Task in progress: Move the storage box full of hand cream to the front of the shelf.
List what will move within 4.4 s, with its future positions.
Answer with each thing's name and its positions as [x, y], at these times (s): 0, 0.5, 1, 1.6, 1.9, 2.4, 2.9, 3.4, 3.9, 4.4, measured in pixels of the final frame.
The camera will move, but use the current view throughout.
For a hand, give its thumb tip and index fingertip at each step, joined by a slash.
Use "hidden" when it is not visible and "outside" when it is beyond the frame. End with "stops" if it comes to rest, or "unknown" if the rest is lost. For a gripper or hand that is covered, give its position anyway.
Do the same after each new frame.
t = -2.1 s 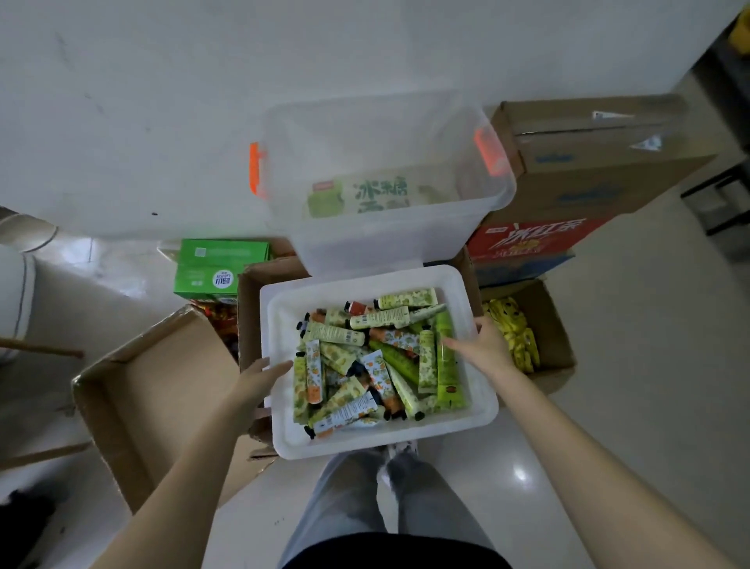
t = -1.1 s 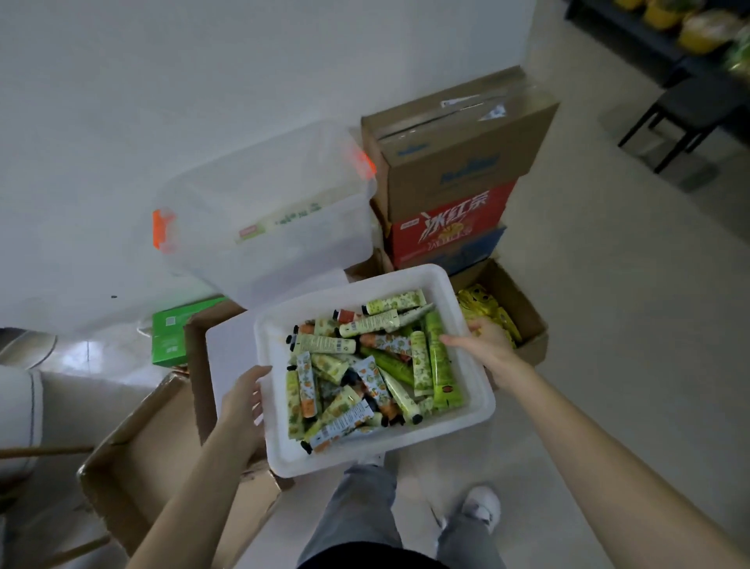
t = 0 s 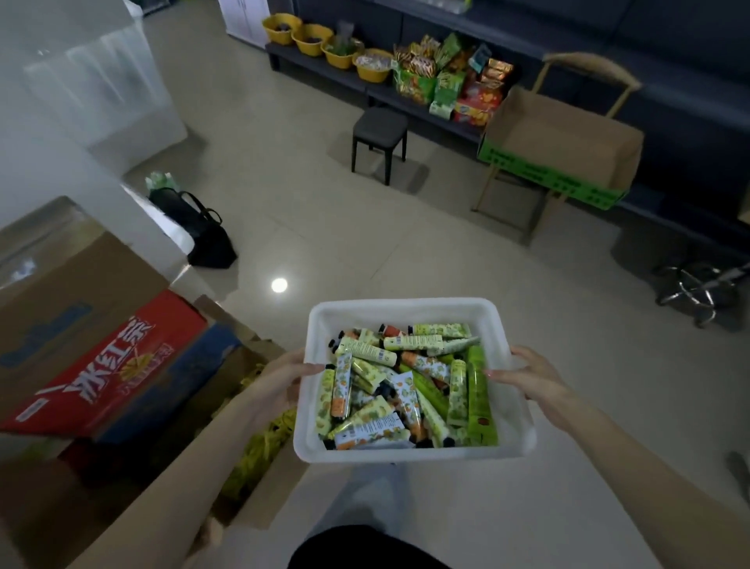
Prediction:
white plastic storage box of hand creams: [410, 381] [412, 221] [400, 117] [372, 34] [381, 7] outside outside [372, 20] [379, 49] [403, 50]
left hand: [331, 370]/[329, 354] [354, 194]/[337, 196] [353, 91]/[337, 101] outside/[328, 3] outside outside outside outside [363, 24]/[355, 29] [385, 24]/[380, 28]
right hand: [483, 375]/[502, 350] [475, 197]/[486, 189] [448, 79]/[455, 78] [412, 16]/[421, 21] outside/[428, 1] outside outside [394, 7]/[403, 20] [400, 42]/[408, 49] [425, 42]/[431, 55]

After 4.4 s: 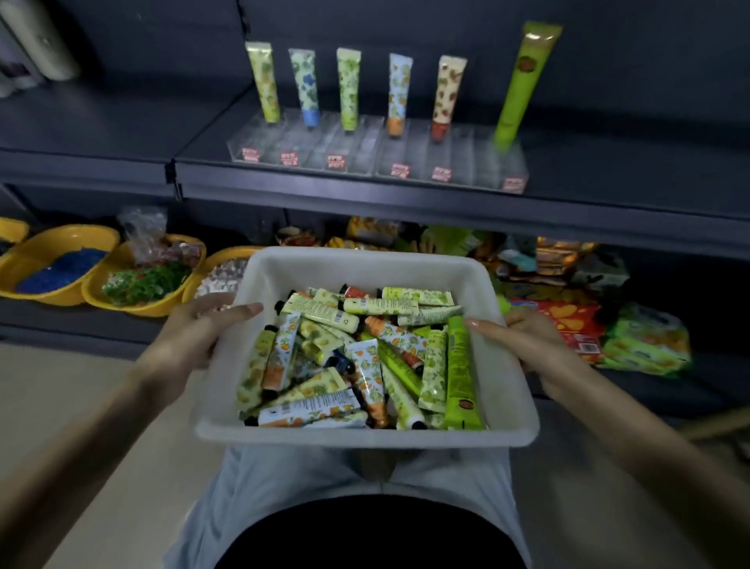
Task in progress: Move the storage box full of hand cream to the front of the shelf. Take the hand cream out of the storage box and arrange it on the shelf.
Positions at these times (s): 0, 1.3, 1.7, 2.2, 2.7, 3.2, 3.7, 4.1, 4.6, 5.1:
white plastic storage box of hand creams: [368, 348] outside outside [735, 148] outside stops
light blue hand cream tube with orange print: [369, 379] [369, 379] [369, 379] [369, 379] [369, 379] [690, 165] [721, 66] [650, 49] [571, 79] [543, 120]
pale green hand cream tube with green print: [321, 312] [321, 312] [321, 312] [321, 312] [321, 312] [321, 312] [321, 312] [321, 312] [321, 312] [681, 120]
left hand: [263, 302]/[243, 292] outside/[718, 85] [731, 34]/[679, 84] [702, 44]/[668, 76] [722, 71]/[671, 56] [702, 85]/[661, 58] outside/[737, 32] [735, 4]/[745, 10] [660, 25]/[668, 20] [637, 49]/[651, 44]
right hand: [464, 323]/[484, 343] outside outside outside outside [706, 147]/[734, 153] outside outside [664, 92]/[655, 101] [672, 104]/[667, 120]

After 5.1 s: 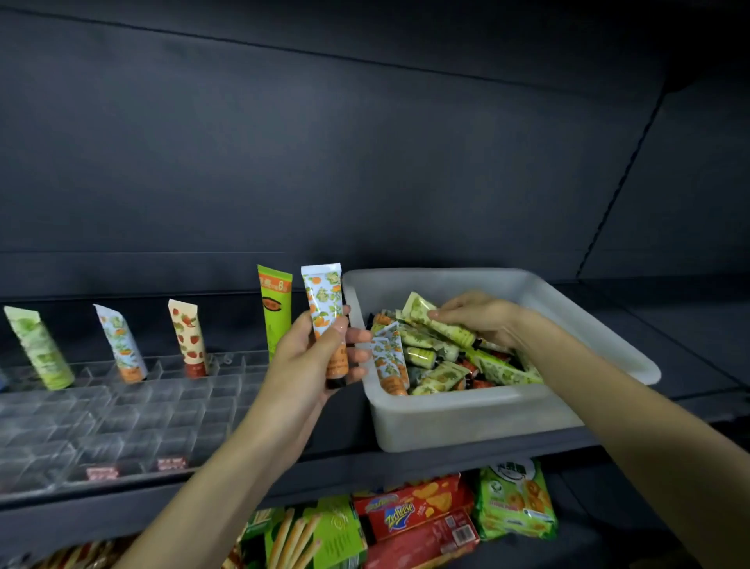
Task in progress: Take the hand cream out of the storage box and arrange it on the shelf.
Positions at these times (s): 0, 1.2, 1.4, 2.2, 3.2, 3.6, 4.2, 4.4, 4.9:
light blue hand cream tube with orange print: [327, 321] [305, 325] [304, 332] [308, 335] [295, 341] [282, 341] [252, 350] [198, 373] outside
pale green hand cream tube with green print: [438, 321] [338, 317] [338, 322] [334, 325] [307, 308] [294, 308] [262, 319] [200, 342] outside
yellow pineapple-print hand cream tube: hidden hidden hidden [420, 319] [343, 334] [328, 335] [307, 344] [277, 363] outside
yellow pineapple-print hand cream tube: [439, 379] [439, 379] [439, 379] [439, 379] [439, 379] [439, 379] [454, 329] [432, 302] outside
left hand: [343, 317]/[356, 310] [342, 326]/[352, 318] [342, 331]/[352, 323] [362, 331]/[371, 312] [366, 332]/[362, 321] [347, 335]/[345, 323] [331, 342]/[328, 332] [305, 364]/[301, 351] outside
right hand: [422, 316]/[428, 323] [417, 333]/[432, 345] [407, 340]/[430, 346] [429, 320]/[436, 324] [407, 239]/[404, 247] [435, 359]/[442, 361] [467, 309]/[466, 294] [447, 257]/[442, 243] outside/[26, 465]

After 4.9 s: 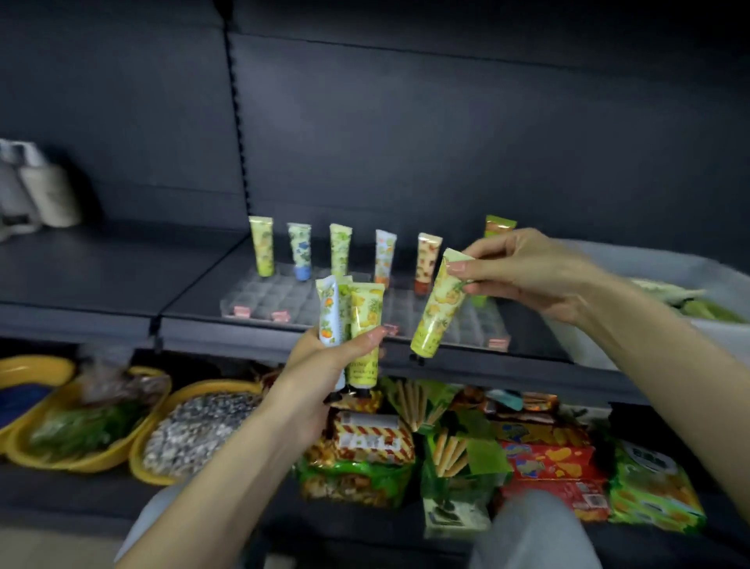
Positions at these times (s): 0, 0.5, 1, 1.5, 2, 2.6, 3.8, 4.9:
light blue hand cream tube with orange print: [332, 328] [207, 274] [157, 257] [151, 255] [146, 257] [141, 256] [156, 254] [185, 255]
pale green hand cream tube with green print: [346, 307] [218, 256] [164, 240] [157, 239] [153, 241] [148, 241] [163, 239] [199, 241]
yellow pineapple-print hand cream tube: [366, 336] [238, 274] [183, 257] [177, 254] [173, 256] [168, 256] [182, 253] [211, 259]
yellow pineapple-print hand cream tube: [441, 305] [324, 264] [254, 215] [262, 230] [270, 235] [274, 244] [268, 247] [268, 247]
left hand: [391, 328]/[377, 320] [254, 269]/[255, 264] [192, 252]/[201, 254] [185, 251]/[196, 253] [183, 251]/[192, 254] [177, 251]/[187, 254] [192, 250]/[202, 248] [226, 265]/[235, 251]
right hand: [449, 271]/[447, 270] [328, 242]/[338, 238] [250, 196]/[261, 194] [259, 205]/[271, 205] [267, 209]/[279, 205] [273, 220]/[280, 220] [287, 233]/[294, 230] [211, 226]/[224, 244]

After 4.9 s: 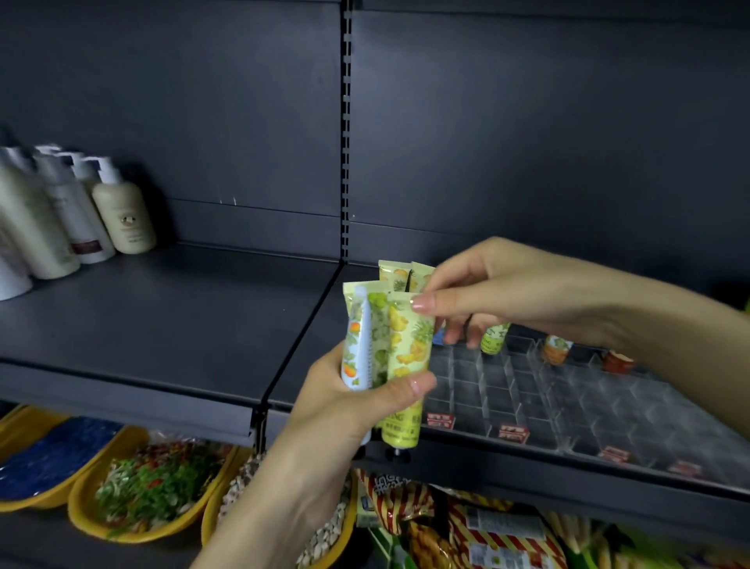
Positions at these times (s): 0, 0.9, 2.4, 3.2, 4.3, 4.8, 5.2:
light blue hand cream tube with orange print: [357, 355] [259, 409] [379, 406] [467, 391] [475, 409] [535, 397] [638, 404]
pale green hand cream tube with green print: [379, 331] [302, 386] [438, 381] [558, 291] [536, 319] stops
yellow pineapple-print hand cream tube: [407, 368] [393, 295] [386, 311] stops
left hand: [439, 386]/[432, 346] [308, 385]/[321, 381] [447, 420]/[443, 384] [488, 376]/[480, 356] [496, 403]/[491, 379] [562, 396]/[555, 378] [672, 416]/[662, 386]
right hand: [409, 312]/[409, 330] [392, 272]/[402, 270] [444, 344]/[440, 358] [555, 263]/[568, 257] [529, 299]/[540, 288] [581, 288]/[572, 288] [657, 373]/[647, 367]

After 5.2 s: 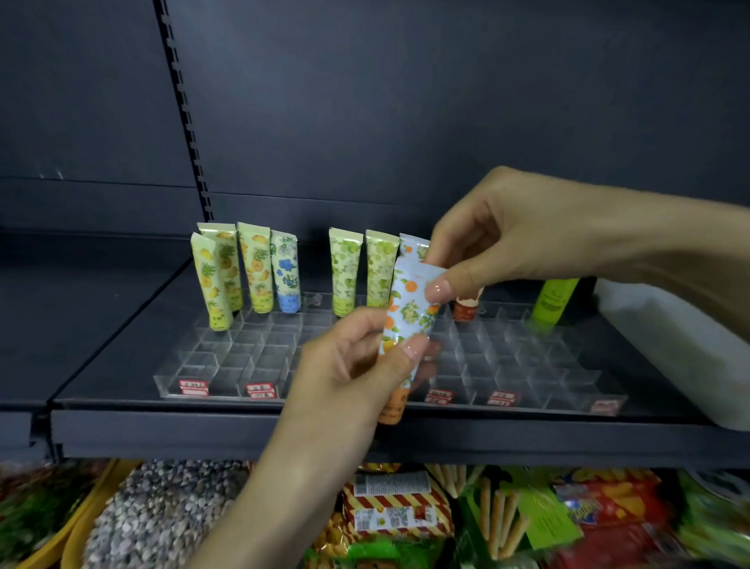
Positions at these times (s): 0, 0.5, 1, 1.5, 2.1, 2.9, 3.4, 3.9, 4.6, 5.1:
light blue hand cream tube with orange print: [407, 337] [473, 310] [459, 268] [448, 273] [445, 279] [447, 282] [443, 283] [447, 283] [439, 277] [439, 277]
left hand: [427, 343]/[434, 316] [454, 342]/[450, 329] [437, 424]/[401, 381] [440, 434]/[411, 387] [442, 434]/[415, 388] [443, 440]/[418, 388] [428, 401]/[410, 371] [432, 397]/[409, 370] [521, 341]/[481, 295] outside
right hand: [418, 302]/[419, 299] [489, 276]/[487, 274] [457, 235]/[473, 231] [449, 240]/[459, 239] [443, 250]/[453, 249] [446, 248]/[457, 248] [440, 250]/[452, 247] [442, 252]/[453, 244] [527, 197]/[521, 164] outside

